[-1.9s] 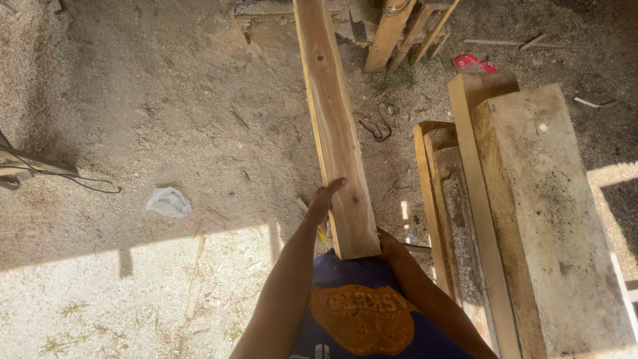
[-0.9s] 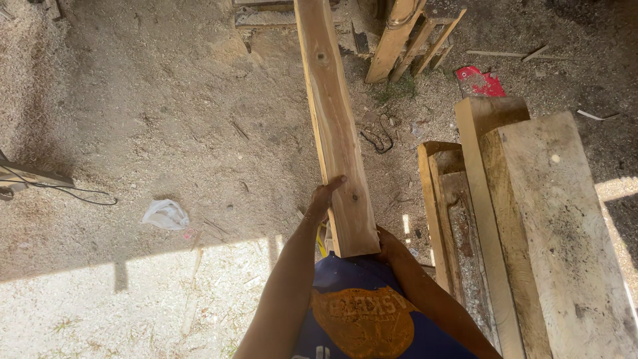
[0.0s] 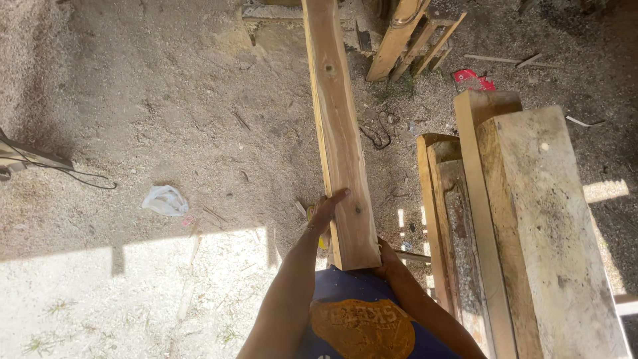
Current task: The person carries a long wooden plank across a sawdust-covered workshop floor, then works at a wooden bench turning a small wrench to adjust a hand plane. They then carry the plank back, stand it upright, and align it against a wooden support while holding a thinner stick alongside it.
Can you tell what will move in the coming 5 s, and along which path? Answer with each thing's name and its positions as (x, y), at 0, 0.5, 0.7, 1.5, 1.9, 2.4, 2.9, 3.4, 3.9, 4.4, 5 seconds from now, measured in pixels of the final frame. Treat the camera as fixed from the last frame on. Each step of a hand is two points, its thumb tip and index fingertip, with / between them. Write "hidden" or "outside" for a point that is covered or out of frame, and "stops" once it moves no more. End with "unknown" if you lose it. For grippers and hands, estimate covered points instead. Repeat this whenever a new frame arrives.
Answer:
long knotted wooden plank: (340, 132) (336, 158) (336, 149) (335, 148) (335, 143) (323, 145) (341, 145) (339, 149) (343, 146) (343, 142) (331, 142)
left hand: (346, 192)/(346, 193) (342, 223)/(340, 222) (343, 211)/(343, 208) (344, 208)/(342, 207) (345, 200)/(343, 199) (331, 201)/(331, 198) (352, 203)/(353, 203) (350, 209)/(345, 211) (356, 206)/(350, 207) (355, 200)/(353, 199) (341, 202)/(339, 202)

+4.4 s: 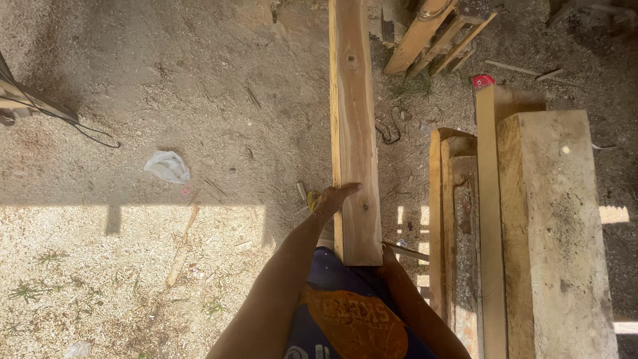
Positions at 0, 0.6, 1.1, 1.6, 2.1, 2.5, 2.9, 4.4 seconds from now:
long knotted wooden plank: (355, 127) (343, 126) (347, 126) (355, 128) (353, 127) (351, 126) (353, 126) (349, 114)
left hand: (360, 186)/(357, 187) (346, 187)/(343, 188) (352, 186)/(356, 181) (358, 192)/(361, 189) (360, 186)/(351, 187) (357, 188)/(343, 192) (359, 188)/(339, 198) (346, 212)/(340, 212)

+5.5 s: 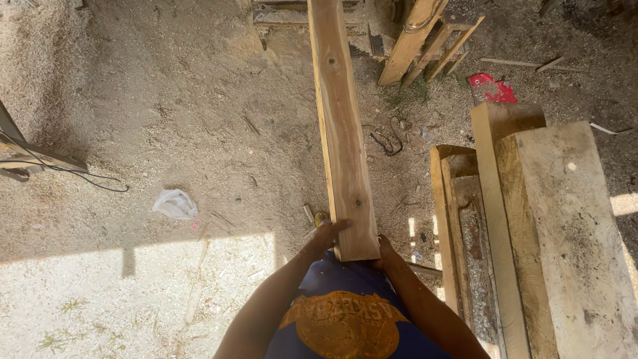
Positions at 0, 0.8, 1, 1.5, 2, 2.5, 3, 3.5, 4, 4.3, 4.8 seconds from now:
long knotted wooden plank: (342, 127) (349, 129) (349, 125) (345, 122) (343, 115) (341, 109) (340, 103) (340, 96) (338, 89) (338, 84) (338, 79)
left hand: (348, 222)/(347, 226) (358, 227)/(357, 229) (359, 223)/(358, 226) (350, 218)/(345, 220) (348, 212)/(347, 216) (347, 203)/(347, 209) (345, 196)/(345, 203) (346, 188)/(345, 196) (344, 179)/(343, 188) (344, 172)/(341, 185) (343, 166)/(339, 178)

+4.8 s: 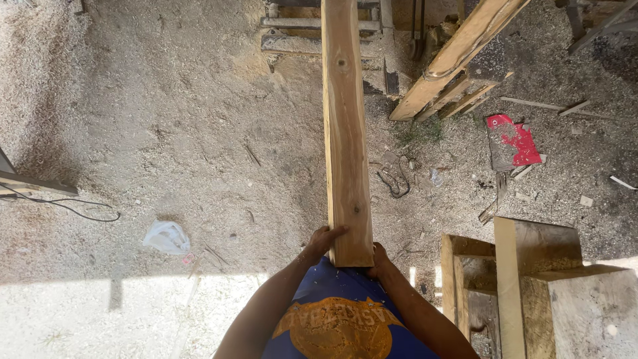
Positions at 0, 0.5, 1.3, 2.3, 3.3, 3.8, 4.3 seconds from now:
long knotted wooden plank: (347, 130) (345, 120) (344, 133) (343, 121) (343, 103) (343, 89) (342, 80)
left hand: (345, 228)/(339, 233) (345, 217)/(340, 224) (343, 233)/(341, 231) (342, 216)/(336, 215) (340, 195)/(337, 197) (341, 182)/(336, 191) (341, 171)/(336, 179)

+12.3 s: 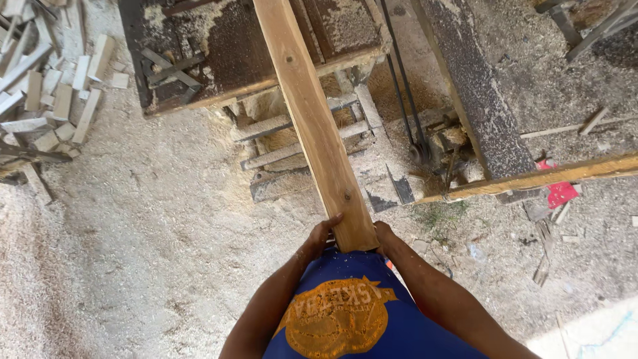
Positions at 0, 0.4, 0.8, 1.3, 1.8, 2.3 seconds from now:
long knotted wooden plank: (315, 122) (314, 117) (313, 116) (310, 110) (307, 103) (306, 94)
left hand: (340, 214)/(340, 226) (339, 209)/(341, 220) (337, 206)/(341, 219) (331, 201)/(336, 214) (329, 193)/(333, 207) (328, 182)/(331, 198)

